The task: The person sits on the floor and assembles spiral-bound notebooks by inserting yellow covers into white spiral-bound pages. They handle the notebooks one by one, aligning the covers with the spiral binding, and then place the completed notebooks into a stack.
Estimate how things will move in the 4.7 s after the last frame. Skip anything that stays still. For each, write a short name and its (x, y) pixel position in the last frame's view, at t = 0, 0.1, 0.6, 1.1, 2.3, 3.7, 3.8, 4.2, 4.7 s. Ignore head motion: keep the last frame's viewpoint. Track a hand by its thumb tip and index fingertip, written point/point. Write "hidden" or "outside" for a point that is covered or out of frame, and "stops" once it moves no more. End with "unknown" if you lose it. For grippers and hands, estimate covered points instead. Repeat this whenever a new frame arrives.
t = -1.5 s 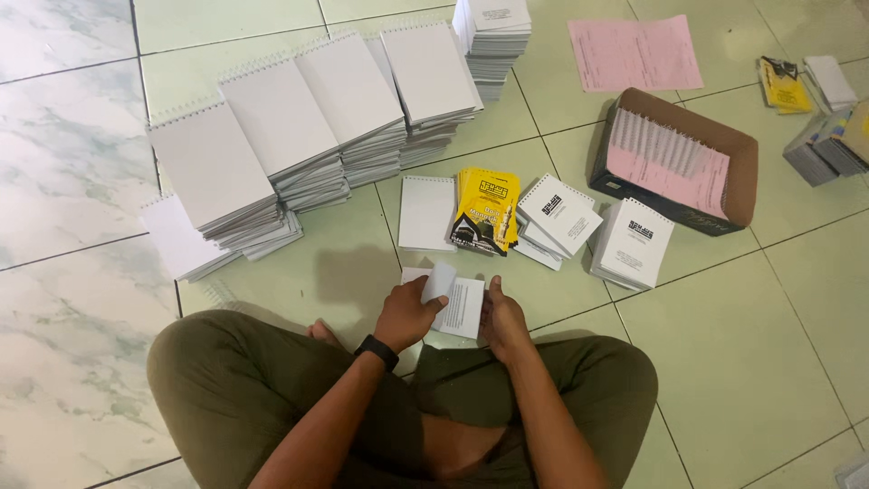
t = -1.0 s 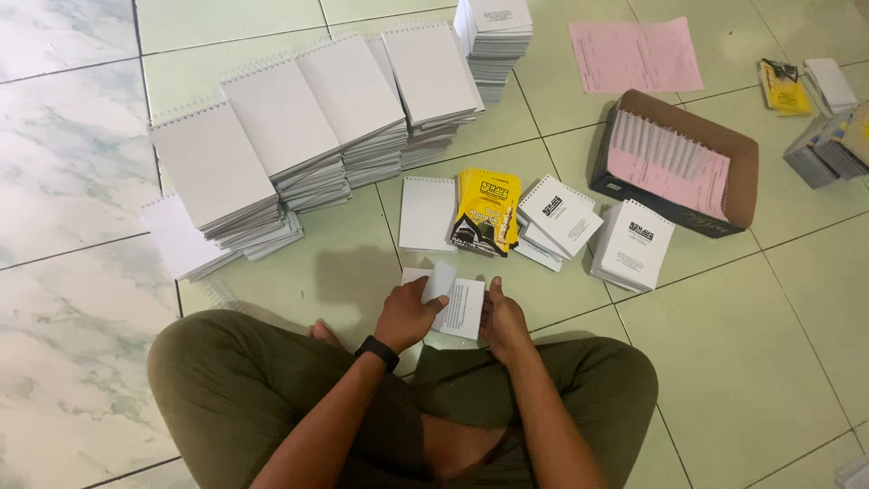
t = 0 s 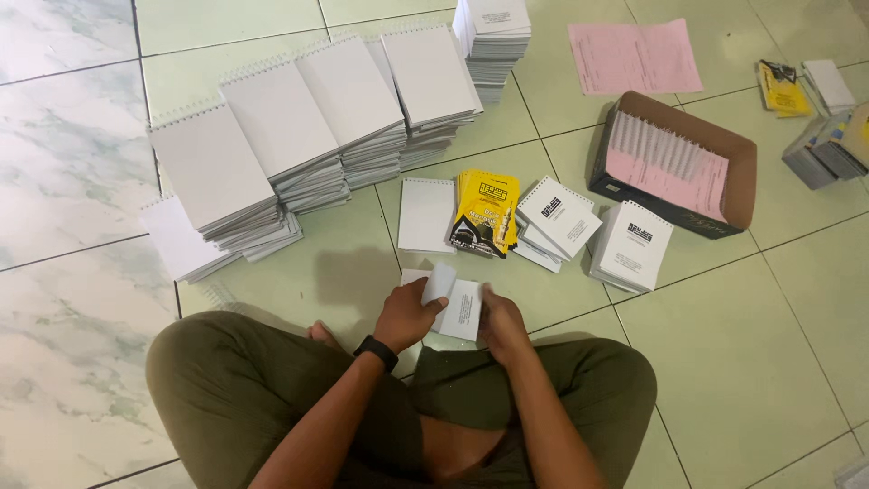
white punched page stack: (445, 299) (443, 296) (403, 291) (371, 297) (448, 303) stops
white printed page set: hidden hidden (468, 305) (585, 203) (567, 213) stops
left hand: (449, 292)/(429, 278) (450, 295)/(429, 279) (398, 308)/(381, 296) (367, 315)/(347, 309) (454, 305)/(443, 298) (443, 296)/(437, 290) stops
right hand: (482, 284)/(464, 292) (467, 299)/(462, 292) (498, 303)/(499, 285) (582, 230)/(590, 228) (495, 277)/(460, 290) (503, 283)/(473, 295) stops

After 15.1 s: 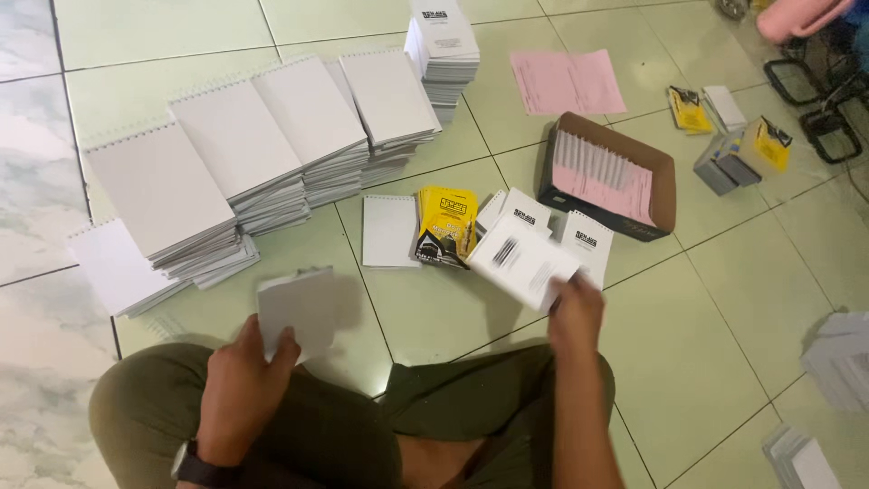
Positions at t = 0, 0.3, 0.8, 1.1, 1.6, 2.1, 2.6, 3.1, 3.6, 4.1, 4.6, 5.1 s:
white punched page stack: (297, 312) (340, 317) (406, 335) (402, 330) (399, 298) (391, 294) (401, 300) (332, 276) (350, 283) (350, 285) (348, 285) (312, 282)
white printed page set: (524, 262) (525, 216) (519, 222) stops
yellow notebook cover: (445, 227) (445, 227) (445, 227) (445, 227) (445, 227) (445, 227) (445, 227) (445, 227) (447, 223) (445, 220) (386, 236) (311, 278)
left hand: (291, 335)/(278, 336) (330, 338)/(316, 340) (422, 392)/(414, 355) (386, 315)/(359, 294) (383, 302)/(378, 286) (376, 302)/(374, 281) (380, 307)/(384, 296) (326, 272)/(303, 255) (339, 276)/(336, 265) (342, 279)/(341, 270) (335, 263)/(343, 261) (305, 272)/(279, 264)
right hand: (547, 282)/(550, 264) (552, 230)/(555, 227) (421, 339)/(412, 330) (424, 331)/(414, 314) (414, 317)/(413, 311) (416, 312)/(416, 297) (425, 303)/(419, 312) (439, 274)/(437, 236) (452, 258)/(446, 253) (454, 254)/(446, 253) (408, 264)/(396, 253) (396, 272)/(384, 243)

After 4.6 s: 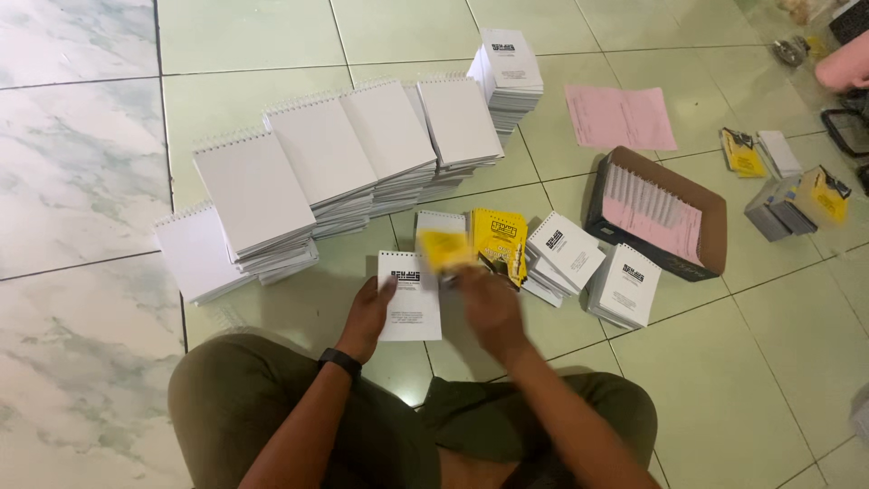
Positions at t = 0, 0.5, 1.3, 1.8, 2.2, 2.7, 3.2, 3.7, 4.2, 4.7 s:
white punched page stack: (409, 296) (369, 289) (378, 295) (410, 309) (421, 314) (418, 312) (417, 313) (416, 312) (435, 316) (447, 312)
yellow notebook cover: (448, 253) (368, 285) (375, 292) (404, 302) (415, 306) (421, 309) (419, 308) (418, 308) (435, 315) (451, 314)
blank white back cover: (443, 228) (443, 228) (401, 271) (439, 304) (447, 307) (463, 308) (463, 310) (461, 312) (441, 310) (449, 318)
left hand: (401, 275)/(404, 273) (366, 279)/(340, 269) (373, 261)/(361, 267) (420, 300)/(411, 277) (413, 299)/(421, 290) (406, 297)/(412, 285) (405, 296)/(409, 281) (408, 296)/(404, 280) (426, 298)/(417, 282) (433, 317)/(434, 302)
right hand: (466, 282)/(456, 270) (445, 288)/(435, 258) (423, 300)/(411, 283) (446, 320)/(456, 296) (468, 324)/(475, 297) (488, 328)/(490, 307) (493, 327)/(492, 308) (491, 328)/(488, 309) (448, 328)/(471, 298) (458, 329)/(459, 324)

